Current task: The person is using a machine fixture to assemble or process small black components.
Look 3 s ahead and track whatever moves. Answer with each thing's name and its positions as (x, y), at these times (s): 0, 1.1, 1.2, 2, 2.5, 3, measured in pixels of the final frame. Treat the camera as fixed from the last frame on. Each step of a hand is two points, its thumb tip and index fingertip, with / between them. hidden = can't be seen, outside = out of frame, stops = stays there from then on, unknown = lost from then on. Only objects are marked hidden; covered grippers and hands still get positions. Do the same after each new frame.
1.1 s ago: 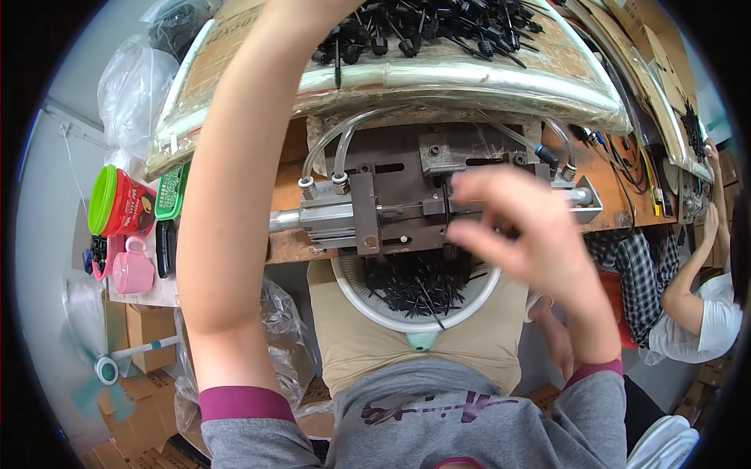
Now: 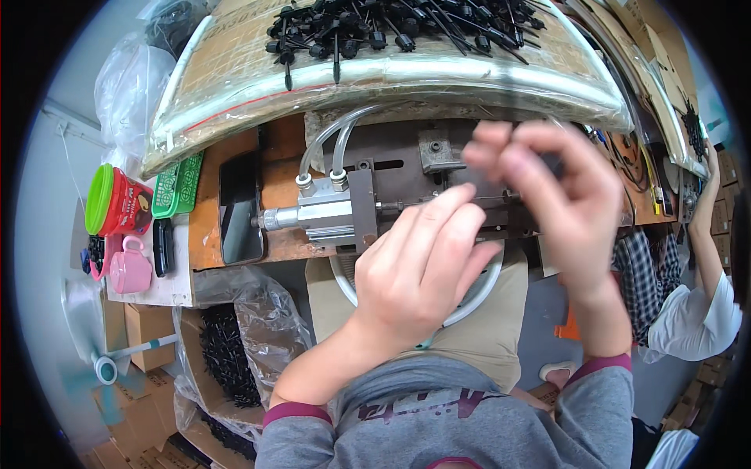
black plastic applicator wand: (508, 115) (452, 212) (448, 195) hidden hidden hidden
black plastic applicator wand: hidden hidden hidden (391, 144) (441, 194) (455, 189)
left hand: (481, 241)/(472, 212) (456, 93)/(459, 80) (445, 17)/(441, 16) (402, 196)/(392, 99) (441, 274)/(443, 251) (445, 256)/(445, 250)
right hand: (517, 141)/(504, 123) (489, 261)/(491, 242) (470, 264)/(467, 251) (464, 31)/(475, 22) unknown

